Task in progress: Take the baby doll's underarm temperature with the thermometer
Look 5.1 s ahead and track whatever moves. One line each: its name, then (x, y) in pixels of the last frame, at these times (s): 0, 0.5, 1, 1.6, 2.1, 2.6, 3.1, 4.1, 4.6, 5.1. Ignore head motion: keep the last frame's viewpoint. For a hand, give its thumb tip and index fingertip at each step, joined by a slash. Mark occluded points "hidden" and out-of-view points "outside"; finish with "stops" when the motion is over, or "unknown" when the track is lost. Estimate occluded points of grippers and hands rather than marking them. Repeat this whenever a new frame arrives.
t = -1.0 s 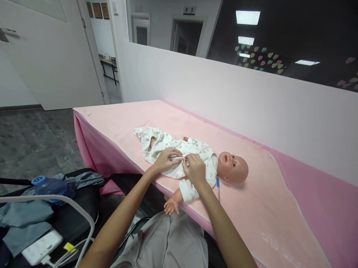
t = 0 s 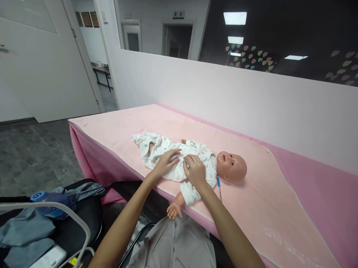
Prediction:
thermometer with blue tip: (219, 188) (219, 188) (235, 196) (232, 193) (245, 195) (221, 189) (221, 188) stops
left hand: (179, 159)/(182, 151) (200, 141)/(201, 143) (201, 145)/(201, 149) (201, 146)/(201, 149) (201, 146)/(202, 149) (208, 149)/(209, 149) (207, 159)/(209, 160) (209, 160)/(210, 157) stops
right hand: (186, 161)/(183, 159) (219, 201)/(221, 198) (244, 193)/(245, 192) (229, 185)/(224, 197) (234, 185)/(221, 199) (223, 195)/(219, 188) (218, 174)/(207, 167) (182, 188)/(179, 187) (207, 163)/(203, 155) (209, 160)/(207, 158)

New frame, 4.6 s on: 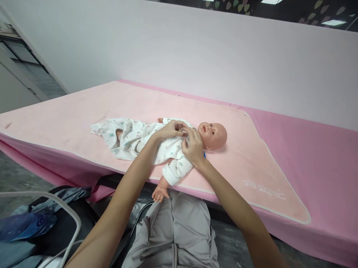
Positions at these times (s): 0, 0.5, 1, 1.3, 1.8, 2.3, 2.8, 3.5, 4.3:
left hand: (186, 136)/(189, 131) (186, 136)/(189, 130) (185, 135)/(188, 131) (185, 135)/(188, 129) (186, 131)/(189, 128) (176, 135)/(179, 131) (172, 140)/(174, 140) (173, 138)/(176, 136) (174, 140)/(174, 137)
right hand: (186, 140)/(181, 132) (188, 136)/(185, 134) (189, 137)/(183, 135) (188, 137)/(185, 133) (189, 138)/(186, 135) (193, 139)/(187, 136) (192, 139)/(186, 134) (186, 138)/(181, 134) (186, 142)/(180, 141)

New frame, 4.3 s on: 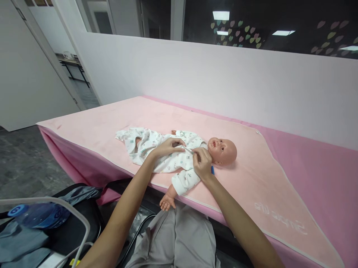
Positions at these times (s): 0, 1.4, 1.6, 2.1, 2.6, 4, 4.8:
left hand: (186, 151)/(186, 148) (183, 149)/(186, 145) (174, 146)/(176, 146) (171, 150)/(172, 151) (173, 153)/(174, 149) (171, 151)/(170, 150) (199, 146)/(199, 144)
right hand: (197, 154)/(191, 152) (198, 155)/(193, 155) (200, 153)/(195, 153) (199, 153)/(193, 153) (198, 153)/(193, 152) (197, 154)/(191, 153) (213, 187)/(216, 186)

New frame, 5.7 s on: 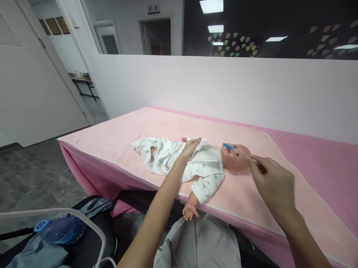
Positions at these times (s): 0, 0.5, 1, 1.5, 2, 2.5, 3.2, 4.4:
left hand: (203, 138)/(202, 144) (203, 138)/(201, 145) (200, 134)/(198, 133) (202, 140)/(197, 145) (205, 142)/(198, 142) stops
right hand: (250, 160)/(247, 160) (208, 143)/(206, 143) (208, 150)/(206, 151) (235, 140)/(230, 141) (245, 143)/(234, 147) (247, 145)/(233, 148) (246, 147)/(233, 148) (242, 149)/(234, 148)

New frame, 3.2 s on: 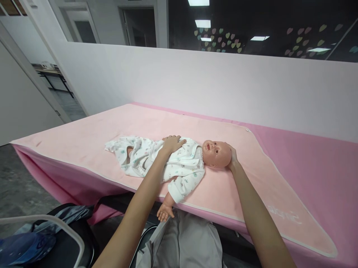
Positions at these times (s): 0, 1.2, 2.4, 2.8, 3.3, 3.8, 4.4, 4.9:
left hand: (186, 140)/(181, 140) (185, 140)/(181, 140) (185, 140)/(181, 140) (185, 140)/(181, 140) (185, 140)/(181, 140) (185, 140)/(181, 140) (184, 140)/(181, 139) (194, 157)/(198, 148)

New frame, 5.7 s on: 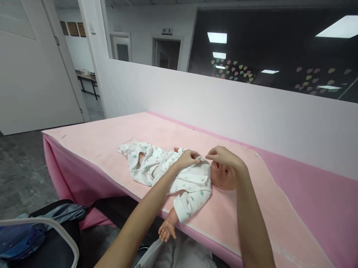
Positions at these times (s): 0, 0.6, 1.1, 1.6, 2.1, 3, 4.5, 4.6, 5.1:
thermometer with blue tip: hidden hidden (215, 141) (206, 145) (220, 183) hidden hidden hidden hidden
left hand: (200, 161)/(202, 159) (196, 151)/(198, 153) (201, 158)/(204, 159) (196, 148)/(197, 147) (205, 169)/(206, 169) (203, 165)/(206, 163) (202, 171)/(205, 168) stops
right hand: (207, 159)/(211, 164) (202, 157)/(199, 159) (231, 139)/(229, 141) (217, 141)/(217, 142) (222, 174)/(225, 182) (204, 173)/(199, 170) (204, 171)/(203, 172) stops

